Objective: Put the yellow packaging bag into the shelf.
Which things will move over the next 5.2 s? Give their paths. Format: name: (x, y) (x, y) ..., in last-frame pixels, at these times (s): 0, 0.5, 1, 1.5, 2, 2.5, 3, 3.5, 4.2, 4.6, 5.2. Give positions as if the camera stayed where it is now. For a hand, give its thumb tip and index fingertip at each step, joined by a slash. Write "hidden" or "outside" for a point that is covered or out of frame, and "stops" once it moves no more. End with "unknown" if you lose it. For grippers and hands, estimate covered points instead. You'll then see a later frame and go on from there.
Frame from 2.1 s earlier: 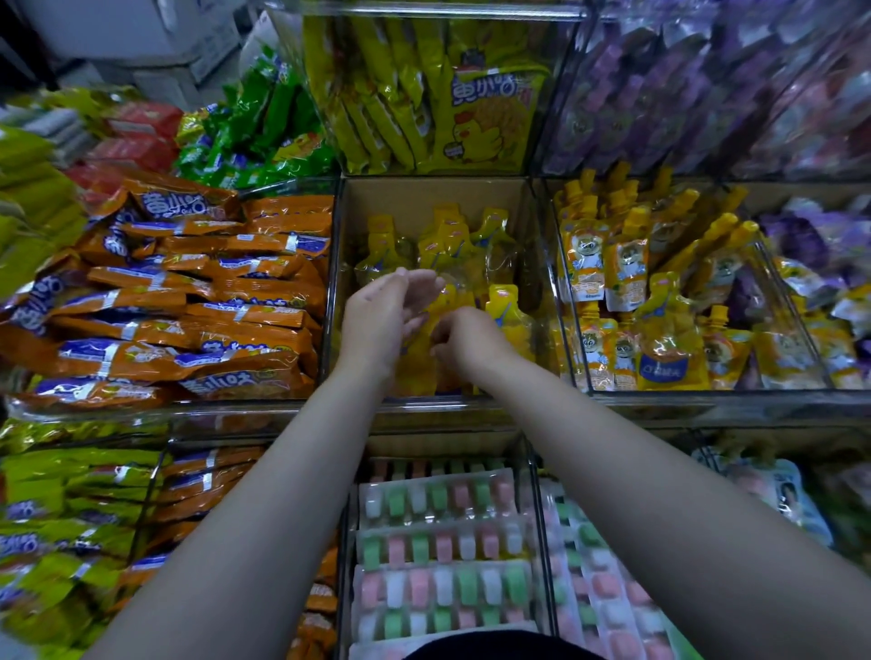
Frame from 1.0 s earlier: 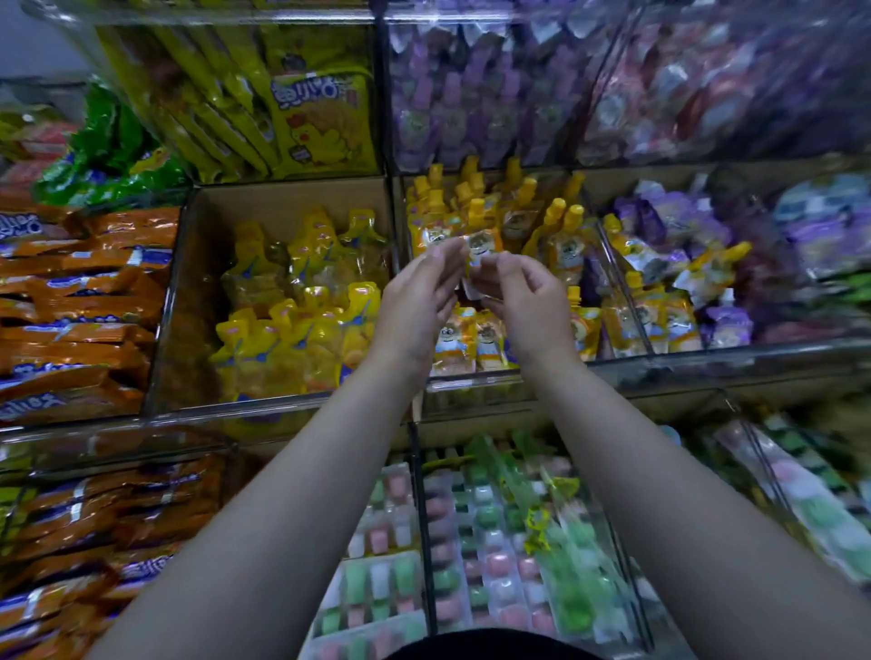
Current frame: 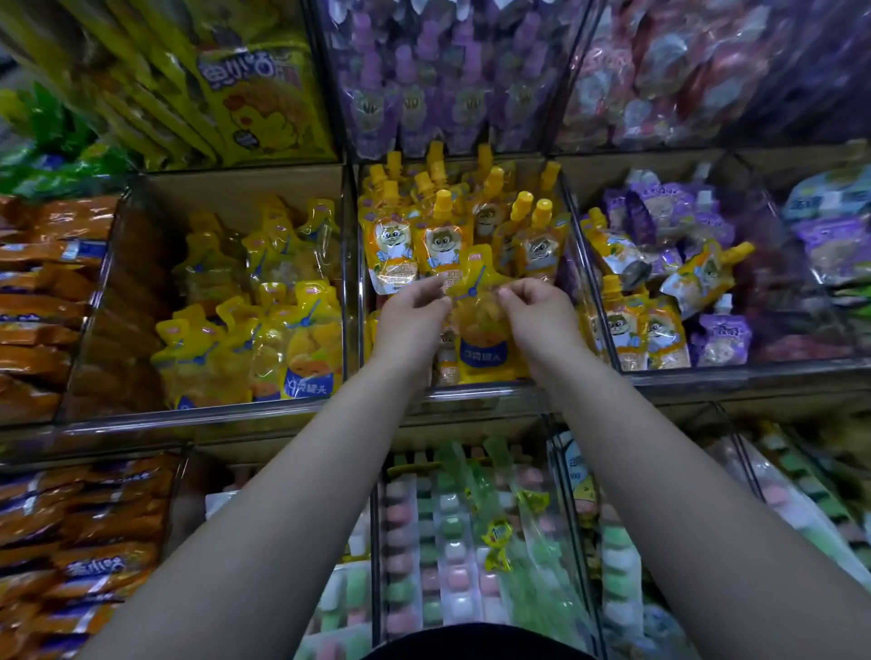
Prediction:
yellow pouch with blue label: (480, 317) (418, 267) (278, 285) (276, 348) (266, 352) (307, 341) stops
left hand: (446, 297)/(444, 274) (393, 258)/(394, 239) (245, 262)/(235, 237) (236, 305)/(239, 277) (218, 304)/(222, 277) (196, 267)/(209, 236) (292, 253)/(310, 227) (435, 257)/(451, 234) (442, 258)/(460, 238) (498, 259)/(515, 241) (647, 237)/(644, 220)
right hand: (505, 283)/(493, 286) (447, 241)/(433, 234) (300, 256)/(288, 252) (285, 310)/(292, 290) (268, 304)/(269, 293) (274, 273)/(270, 268) (373, 256)/(350, 261) (517, 265)/(487, 261) (522, 269)/(491, 263) (582, 267)/(550, 261) (654, 267)/(647, 257)

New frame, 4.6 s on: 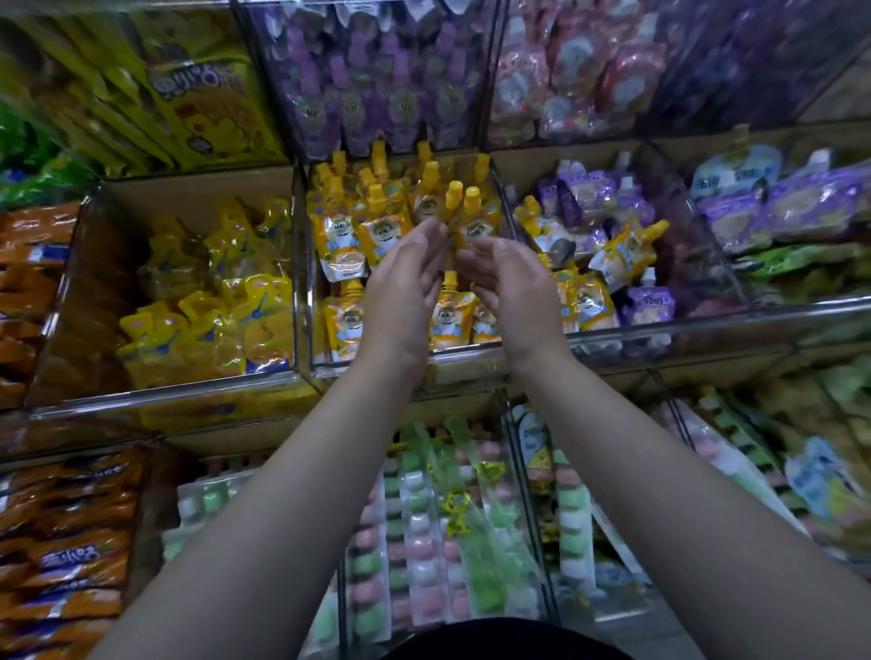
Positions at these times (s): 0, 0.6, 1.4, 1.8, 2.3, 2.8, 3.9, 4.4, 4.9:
orange-yellow spouted cartoon pouch: (561, 302) (561, 302) (570, 283) (534, 254) (452, 282) (447, 316) (452, 311) stops
orange-yellow spouted cartoon pouch: (546, 231) (546, 231) (546, 231) (546, 231) (546, 231) (546, 231) (546, 231) (550, 231) (562, 195)
left hand: (421, 235)/(439, 220) (558, 214)/(560, 201) (550, 231)/(542, 219) (513, 234)/(511, 228) (435, 266)/(438, 260) (435, 293)/(427, 277) (539, 205)/(536, 197) (555, 197)/(564, 210) (533, 205)/(548, 199)
right hand: (495, 239)/(471, 237) (577, 244)/(572, 236) (582, 244)/(574, 262) (551, 214)/(544, 219) (471, 243)/(465, 254) (452, 282)/(458, 280) (597, 207)/(581, 208) (570, 218)/(562, 219) (555, 222)/(560, 198)

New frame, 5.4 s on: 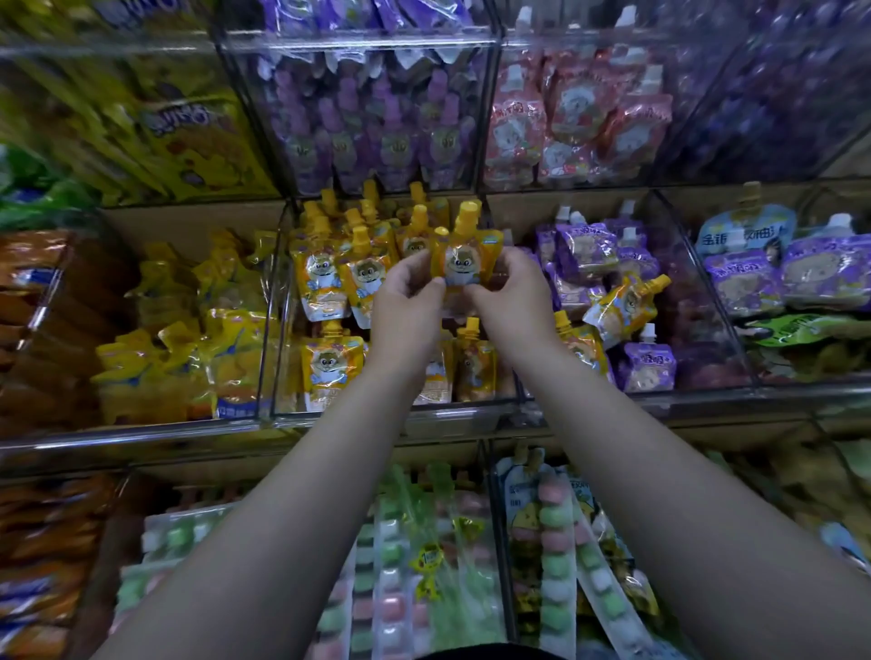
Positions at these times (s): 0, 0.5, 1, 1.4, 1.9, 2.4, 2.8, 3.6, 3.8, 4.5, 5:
orange-yellow spouted cartoon pouch: (465, 259) (434, 253) (432, 260) (432, 265) (432, 265) (417, 266) stops
orange-yellow spouted cartoon pouch: (581, 351) (581, 351) (581, 351) (581, 351) (581, 351) (581, 351) (581, 351) (581, 351) (581, 351) (569, 354) (572, 297)
left hand: (436, 279)/(434, 248) (418, 280)/(398, 251) (433, 290)/(425, 274) (432, 308)/(435, 296) (420, 297)/(411, 270) (431, 284)/(397, 258) (424, 282)/(398, 259) (520, 257)/(514, 243) (543, 269)/(547, 255) (565, 304)/(571, 296) (539, 298)/(548, 263)
right hand: (460, 283)/(469, 260) (452, 266)/(461, 253) (439, 283)/(458, 252) (437, 296)/(459, 275) (450, 273)/(456, 270) (436, 275)/(438, 286) (436, 277)/(451, 265) (554, 260)/(539, 264) (577, 269)/(563, 279) (559, 330)/(559, 316) (574, 286)/(592, 255)

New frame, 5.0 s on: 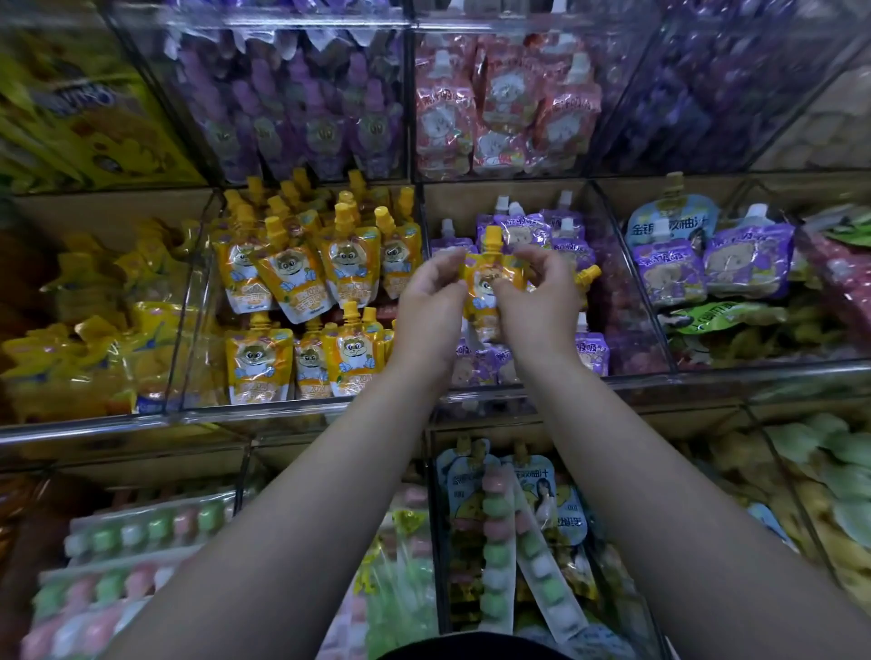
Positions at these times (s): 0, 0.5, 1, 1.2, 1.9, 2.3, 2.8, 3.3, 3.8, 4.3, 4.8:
orange-yellow spouted cartoon pouch: (491, 286) (353, 297) (308, 348) stops
orange-yellow spouted cartoon pouch: (582, 283) (582, 283) (582, 283) (582, 283) (582, 283) (582, 283) (541, 301) (549, 297) (537, 275) (450, 264) (375, 317)
left hand: (462, 288)/(470, 252) (324, 284)/(336, 251) (284, 314)/(291, 285) (282, 314)/(288, 282) (370, 276)/(382, 249) (453, 271)/(461, 248) (514, 273)/(520, 253) (546, 284)/(550, 276) (514, 277)/(533, 261) (410, 268)/(434, 246) (349, 308)/(368, 300)
right hand: (499, 275)/(514, 244) (388, 273)/(377, 254) (328, 325)/(325, 309) (329, 310)/(327, 297) (419, 268)/(403, 265) (501, 263)/(488, 259) (567, 263)/(571, 258) (554, 288)/(551, 290) (552, 271)/(546, 262) (470, 258)/(464, 249) (389, 306)/(398, 268)

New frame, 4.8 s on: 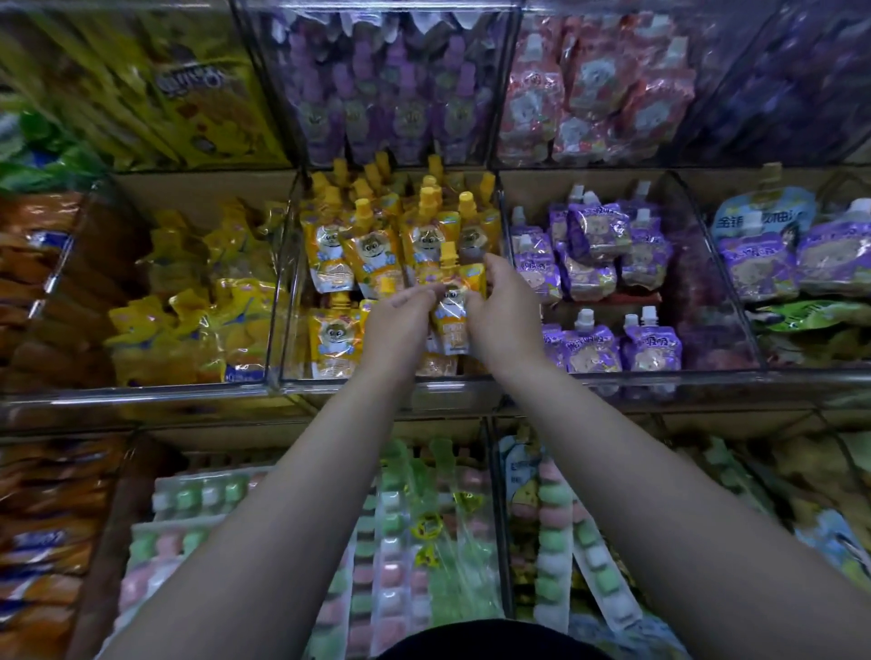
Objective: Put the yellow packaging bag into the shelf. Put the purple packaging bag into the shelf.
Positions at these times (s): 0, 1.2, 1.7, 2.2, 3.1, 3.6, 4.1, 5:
orange-yellow spouted cartoon pouch: (452, 301) hidden (484, 328) stops
purple spouted pouch: (758, 267) (758, 267) (758, 267) (748, 263) (768, 243) (648, 299) (633, 341) (641, 338)
left hand: (434, 290)/(454, 283) (533, 247)/(536, 225) (689, 240)/(684, 220) (746, 239)/(734, 226) (736, 243)/(750, 214) (627, 291)/(629, 272) (616, 320)/(627, 328) (659, 246)/(662, 241)
right hand: (469, 290)/(478, 253) (569, 256)/(566, 237) unknown

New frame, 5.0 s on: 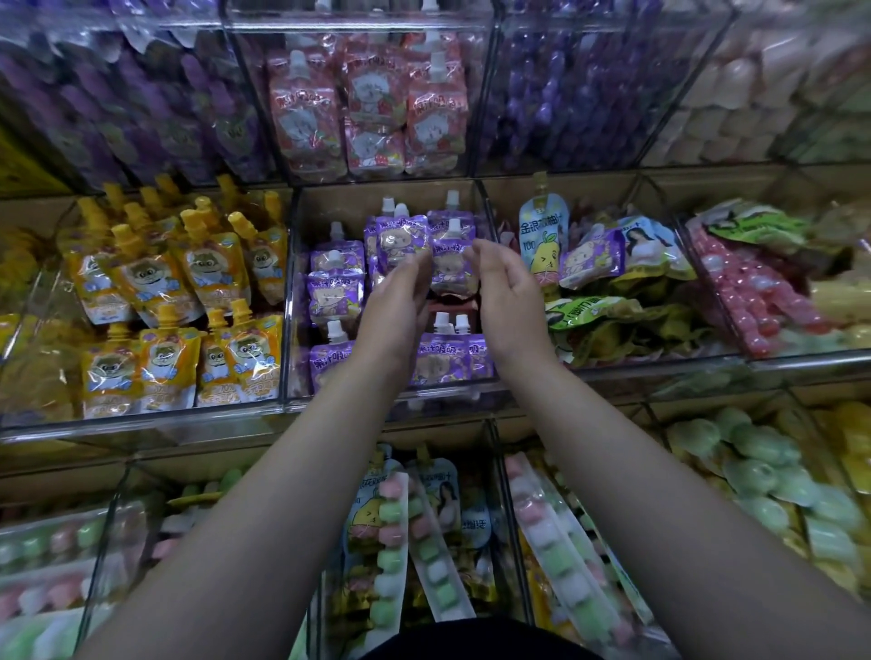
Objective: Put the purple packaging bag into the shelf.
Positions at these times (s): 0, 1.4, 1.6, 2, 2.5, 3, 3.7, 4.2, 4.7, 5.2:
purple spouted pouch: (592, 257) (592, 257) (603, 249) (621, 234) (548, 237) (435, 284) (362, 339) (429, 360) stops
left hand: (416, 261)/(436, 254) (574, 218)/(579, 220) (566, 218)/(573, 220) (568, 216)/(583, 216) (498, 220)/(505, 212) (398, 260)/(416, 249) (351, 311)/(366, 300) (360, 278)/(376, 270) (413, 260)/(432, 249) (489, 240)/(508, 233)
right hand: (483, 243)/(466, 240) (603, 225)/(605, 205) (601, 247)/(605, 215) (615, 241)/(631, 200) (544, 244)/(557, 202) (455, 291)/(458, 252) (398, 321)/(392, 309) (426, 265)/(400, 277) (475, 237)/(448, 244) (570, 216)/(541, 221)

